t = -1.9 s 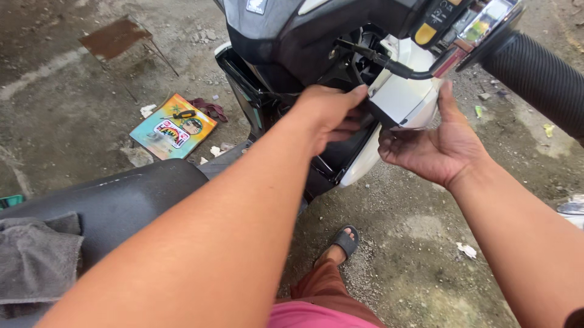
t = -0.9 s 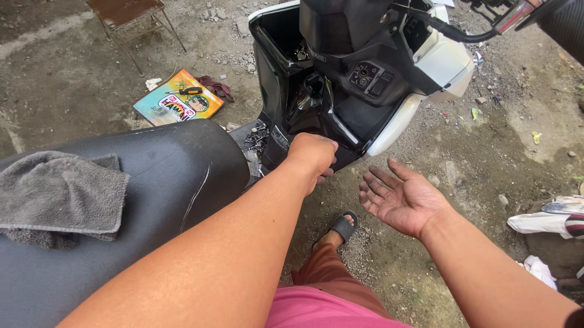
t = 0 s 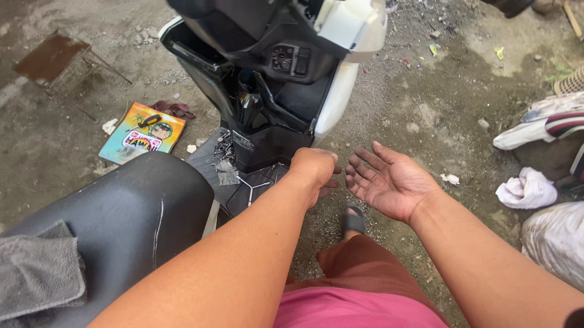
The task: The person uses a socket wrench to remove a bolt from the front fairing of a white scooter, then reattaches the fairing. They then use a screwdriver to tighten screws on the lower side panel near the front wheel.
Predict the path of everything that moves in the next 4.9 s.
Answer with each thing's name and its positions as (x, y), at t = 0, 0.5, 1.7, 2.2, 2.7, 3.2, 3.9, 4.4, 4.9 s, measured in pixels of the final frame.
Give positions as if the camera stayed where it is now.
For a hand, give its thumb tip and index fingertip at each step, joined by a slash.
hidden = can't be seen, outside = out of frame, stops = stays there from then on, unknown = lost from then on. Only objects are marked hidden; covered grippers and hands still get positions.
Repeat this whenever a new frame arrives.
left hand: (335, 156)/(338, 156) (306, 145)/(308, 144) (333, 159)/(334, 157) (376, 117)/(375, 117) (408, 9)/(406, 10) outside outside outside (113, 11)/(114, 13)
right hand: (375, 142)/(354, 150) (412, 151)/(399, 149) (395, 131)/(383, 133) (426, 83)/(415, 86) outside/(444, 3) outside outside outside outside

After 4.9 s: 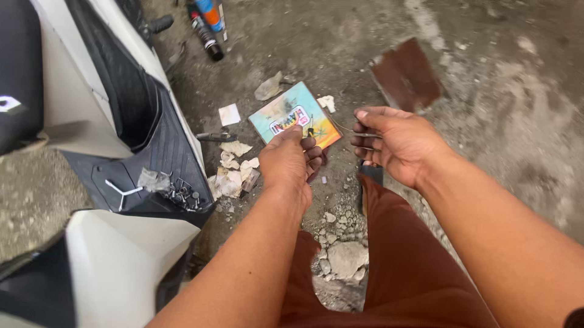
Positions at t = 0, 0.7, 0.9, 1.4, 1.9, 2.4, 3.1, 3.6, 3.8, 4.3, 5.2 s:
black and yellow screwdriver: (310, 132) (310, 132) (306, 111) (308, 95) (315, 78) (371, 70) (355, 96) (287, 242) outside outside outside
small metal bolt: hidden hidden (294, 104) (296, 89) (298, 70) (301, 85) (308, 131) outside outside outside hidden
left hand: (296, 130)/(303, 131) (297, 104)/(298, 100) (293, 111)/(295, 110) (302, 95)/(300, 94) (294, 69)/(294, 69) (337, 54)/(337, 47) (284, 128)/(289, 108) (271, 275)/(252, 251) outside outside outside
right hand: (361, 113)/(358, 114) (320, 98)/(321, 99) (303, 110)/(313, 103) (309, 86)/(305, 91) (311, 62)/(309, 69) (367, 51)/(362, 60) (339, 112)/(335, 107) (301, 306)/(284, 284) outside outside outside

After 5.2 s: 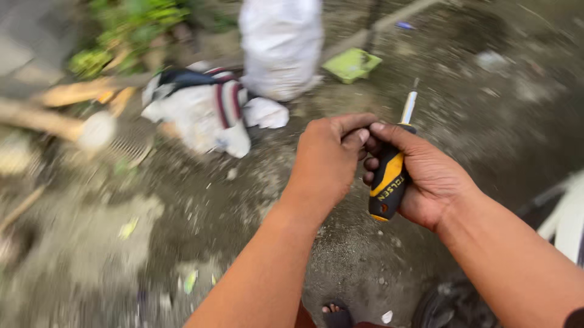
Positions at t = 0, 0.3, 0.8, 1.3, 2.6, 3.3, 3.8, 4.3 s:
black and yellow screwdriver: (394, 164) (398, 120) (442, 65) (530, 41) (557, 106) (539, 98) (532, 97) (518, 173)
left hand: (364, 133)/(375, 122) (391, 86)/(400, 81) (444, 49)/(449, 52) (537, 46)/(538, 50) (557, 153)/(554, 156) (522, 126)/(519, 133) (575, 122)/(565, 136) (552, 208)/(540, 221)
right hand: (379, 126)/(376, 134) (402, 85)/(397, 96) (452, 43)/(448, 49) (545, 26)/(535, 33) (574, 98)/(565, 122) (554, 97)/(542, 109) (549, 98)/(539, 102) (539, 174)/(528, 186)

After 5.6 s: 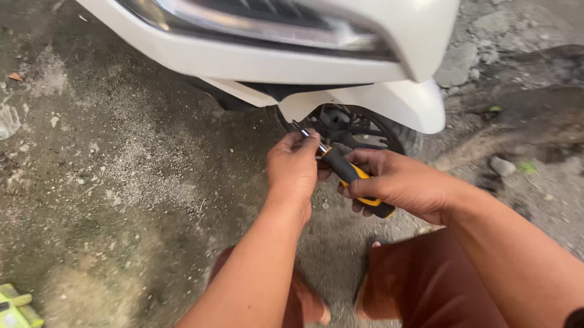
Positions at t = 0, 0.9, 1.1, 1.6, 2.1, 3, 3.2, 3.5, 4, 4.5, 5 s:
black and yellow screwdriver: (347, 171) (332, 194) (321, 199) (306, 200) (286, 199) (275, 174) (274, 174) (270, 175) (274, 177) (273, 192) (279, 191)
left hand: (313, 129)/(316, 131) (306, 184)/(293, 165) (298, 188)/(298, 169) (283, 193)/(286, 177) (278, 189)/(278, 177) (280, 183)/(270, 166) (279, 186)/(270, 169) (271, 183)/(262, 166) (236, 168)/(207, 152) (222, 163)/(191, 147) (222, 169)/(191, 145)
right hand: (341, 190)/(333, 180) (345, 224)/(332, 196) (332, 229)/(325, 207) (316, 228)/(303, 206) (294, 213)/(287, 204) (282, 170)/(278, 176) (282, 172)/(277, 177) (280, 175)/(275, 179) (282, 176)/(277, 176) (284, 193)/(275, 190) (289, 188)/(286, 195)

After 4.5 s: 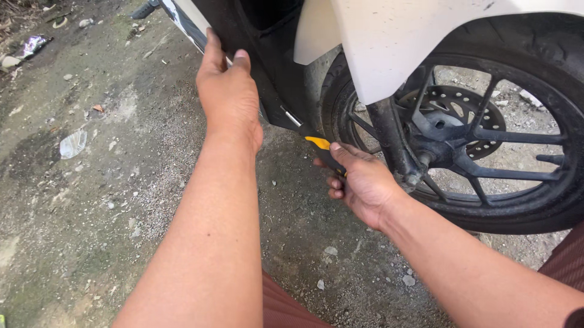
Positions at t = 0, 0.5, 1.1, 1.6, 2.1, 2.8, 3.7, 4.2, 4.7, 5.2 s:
black and yellow screwdriver: (318, 144) (328, 151) (316, 109) (318, 108) (320, 103) (325, 112) (321, 108) (322, 104) (320, 105) (327, 106)
left hand: (243, 52)/(210, 31) (243, 70)/(211, 32) (249, 77)/(221, 37) (252, 80)/(219, 38) (257, 81)/(218, 36) (263, 90)/(224, 42) (254, 90)/(222, 36) (243, 85)/(221, 31) (243, 87)/(220, 32) (246, 87)/(222, 36)
right hand: (335, 145)/(320, 146) (344, 144)/(338, 160) (328, 110)/(322, 114) (329, 104)/(330, 116) (337, 95)/(332, 110) (316, 123)/(327, 98) (348, 103)/(341, 106) (355, 97)/(338, 122) (341, 111)/(339, 102) (353, 104)/(349, 109)

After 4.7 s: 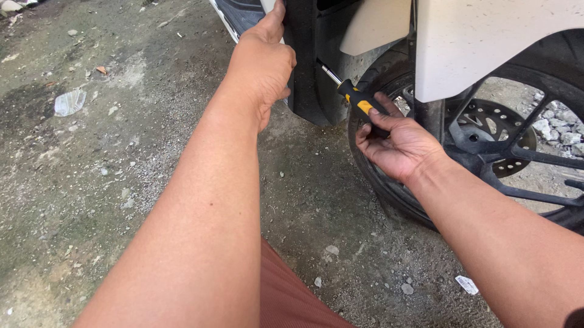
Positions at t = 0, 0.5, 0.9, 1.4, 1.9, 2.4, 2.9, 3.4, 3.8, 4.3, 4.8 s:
black and yellow screwdriver: (356, 98) (361, 100) (345, 95) (350, 100) (350, 101) (352, 101) (350, 102) (348, 109) (358, 103) (357, 106) (360, 98)
left hand: (291, 63)/outside (294, 64)/(277, 5) (297, 63)/outside (307, 66)/(269, 1) (308, 67)/(270, 2) (303, 69)/(273, 0) (305, 68)/(271, 1) (323, 59)/(265, 15) (333, 67)/(274, 22) (332, 69)/(293, 21) (329, 72)/(273, 17)
right hand: (376, 108)/(376, 98) (389, 103)/(382, 107) (359, 114)/(363, 100) (375, 100)/(364, 104) (360, 96)/(347, 113) (380, 105)/(372, 105) (372, 99)/(351, 106) (377, 108)/(368, 107) (389, 90)/(372, 96) (367, 110)/(369, 103) (393, 88)/(377, 94)

